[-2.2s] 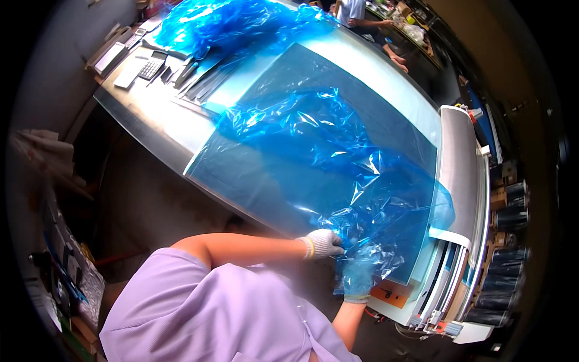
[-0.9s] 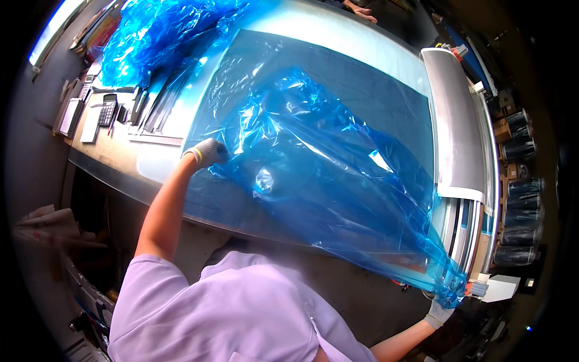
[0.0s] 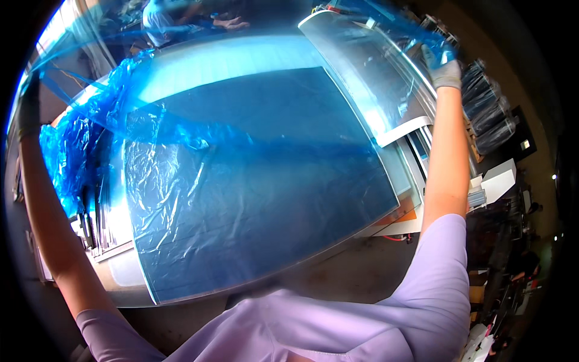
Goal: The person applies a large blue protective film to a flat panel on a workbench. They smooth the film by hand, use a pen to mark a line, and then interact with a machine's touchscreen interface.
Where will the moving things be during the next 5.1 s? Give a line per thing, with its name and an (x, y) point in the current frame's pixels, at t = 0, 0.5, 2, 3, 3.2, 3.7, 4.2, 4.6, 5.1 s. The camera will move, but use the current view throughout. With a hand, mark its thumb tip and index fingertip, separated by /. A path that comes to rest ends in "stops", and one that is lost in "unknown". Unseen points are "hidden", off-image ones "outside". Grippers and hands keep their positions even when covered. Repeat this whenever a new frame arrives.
large blue protective film sheet: (244, 81) (220, 75) (208, 213) (224, 110) (229, 69) (256, 63) (223, 166) (219, 175) (226, 194)
left hand: (44, 91)/(43, 82) (27, 219)/(27, 209) (89, 282)/(87, 274) (71, 107)/(70, 99) (40, 97)/(43, 79) (21, 186)/(23, 168) (101, 235)/(98, 226) (136, 241)/(132, 237) (146, 274)/(147, 267)
right hand: (432, 46)/(428, 39) (415, 91)/(401, 89) (447, 169)/(441, 172) (385, 54)/(371, 52) (432, 31)/(414, 24) (461, 73)/(450, 67) (419, 138)/(414, 139) (393, 159)/(392, 161) (389, 179)/(386, 181)

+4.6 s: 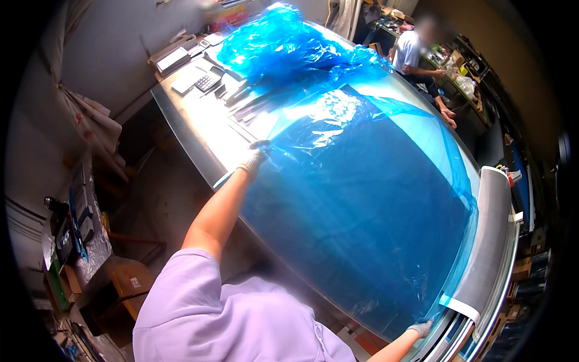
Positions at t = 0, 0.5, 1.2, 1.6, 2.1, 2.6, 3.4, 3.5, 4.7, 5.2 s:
large blue protective film sheet: (362, 195) (349, 209) (348, 220) (344, 216) (344, 219) (373, 243) (372, 249) (371, 249) (370, 243) (359, 228)
left hand: (266, 147)/(267, 142) (237, 167)/(244, 166) (230, 183)/(227, 184) (228, 161)/(227, 159) (219, 176)/(217, 174) (209, 166)/(209, 166) (211, 167)/(209, 169) (211, 167)/(208, 169) (213, 171)/(210, 171) (218, 177)/(214, 177)
right hand: (434, 319)/(430, 320) (415, 327)/(412, 327) (411, 337)/(407, 337) (405, 334)/(408, 333) (404, 335)/(402, 336) (411, 344)/(400, 342) (401, 340)/(403, 340) (400, 340)/(402, 340) (397, 345)/(394, 348) (403, 344)/(407, 350)

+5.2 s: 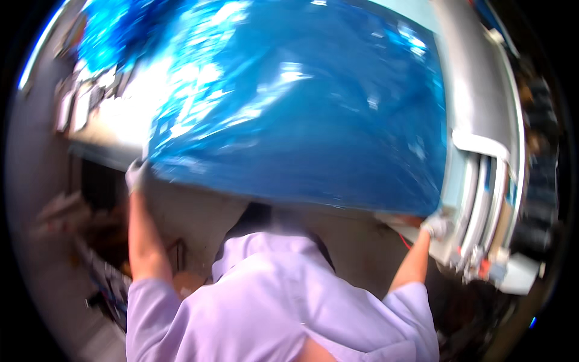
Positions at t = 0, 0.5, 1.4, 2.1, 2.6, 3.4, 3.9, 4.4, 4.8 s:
large blue protective film sheet: (303, 104) (287, 109) (288, 91) (333, 97) (285, 80) (238, 59) (240, 77) (281, 78) (290, 75)
large flat dark blue panel: (303, 104) (303, 104) (303, 104) (332, 94) (297, 85) (262, 63) (246, 77) (295, 84) (293, 78)
left hand: (148, 160)/(147, 163) (151, 160)/(150, 160) (152, 152)/(141, 152) (156, 159)/(161, 155) (150, 105)/(151, 108) (179, 73)/(180, 61) (156, 144)/(163, 146) (153, 148)/(155, 144) (148, 146)/(151, 147)
right hand: (441, 210)/(449, 215) (419, 196)/(425, 194) (427, 198)/(435, 197) (442, 203)/(442, 200) (407, 245)/(411, 240) (186, 190)/(183, 185) (168, 166)/(164, 174) (382, 200)/(378, 198) (393, 140)/(402, 135)

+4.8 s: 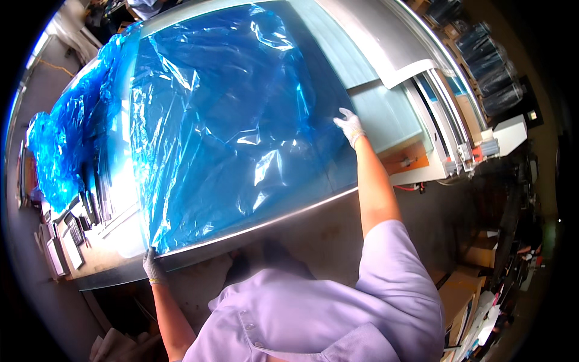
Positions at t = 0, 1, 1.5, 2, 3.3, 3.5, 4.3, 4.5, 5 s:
large blue protective film sheet: (231, 122) (237, 152) (236, 136) (218, 112) (186, 152) (214, 151) (258, 128) (261, 125) (263, 127)
large flat dark blue panel: (237, 122) (237, 144) (237, 144) (218, 112) (186, 152) (216, 150) (239, 139) stops
left hand: (151, 249)/(153, 248) (148, 248)/(142, 245) (185, 242)/(172, 228) (151, 248)/(154, 245) (152, 246)/(154, 242) (141, 248)/(140, 246) (133, 247)/(123, 248) (143, 247)/(135, 245) (144, 246)/(138, 245)
right hand: (337, 119)/(341, 110) (361, 161)/(367, 151) (355, 163)/(362, 153) (373, 155)/(373, 155) (279, 191)/(275, 190) (263, 223)/(261, 222) (366, 112)/(367, 109) (368, 110)/(365, 113) (383, 115)/(377, 114)

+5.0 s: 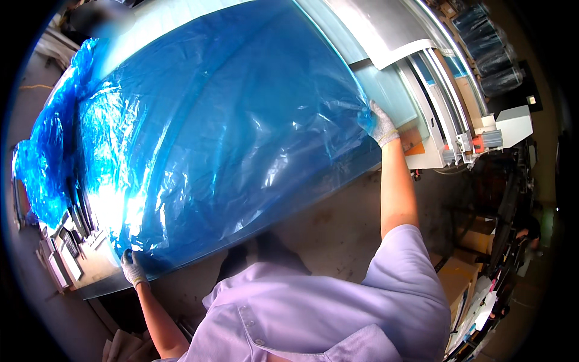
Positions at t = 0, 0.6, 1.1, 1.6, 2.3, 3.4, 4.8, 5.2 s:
large blue protective film sheet: (226, 131) (218, 127) (213, 126) (184, 146) (161, 163) (136, 160) stops
left hand: (133, 252)/(127, 251) (136, 254)/(130, 251) (136, 255)/(131, 252) (141, 257)/(132, 252) (129, 265)/(128, 266) (85, 270)/(86, 270) (58, 267)/(57, 263) (49, 279)/(46, 275)
right hand: (373, 103)/(366, 101) (374, 121)/(374, 122) (376, 138)/(379, 135) (380, 133)/(387, 126) (314, 144)/(322, 134) (117, 255)/(117, 253) (123, 282)/(128, 287) (87, 285)/(90, 285)

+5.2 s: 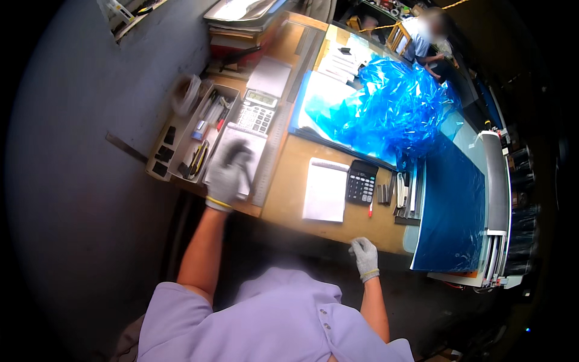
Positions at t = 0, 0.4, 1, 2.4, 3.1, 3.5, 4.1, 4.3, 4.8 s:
black marker pen: (242, 165) (364, 228) (391, 282) (426, 261) (436, 266) (428, 251) stops
pile of crumpled blue film: (387, 109) (387, 109) (393, 107) (405, 137) stops
left hand: (245, 156)/(245, 144) (353, 223)/(355, 207) (345, 112)/(328, 93) (415, 265)/(406, 265) (408, 261)/(412, 255) stops
right hand: (353, 242)/(351, 243) (348, 231)/(349, 228) (385, 279)/(385, 278) (420, 261)/(418, 260) (436, 260)/(436, 257) (427, 246)/(427, 245) stops

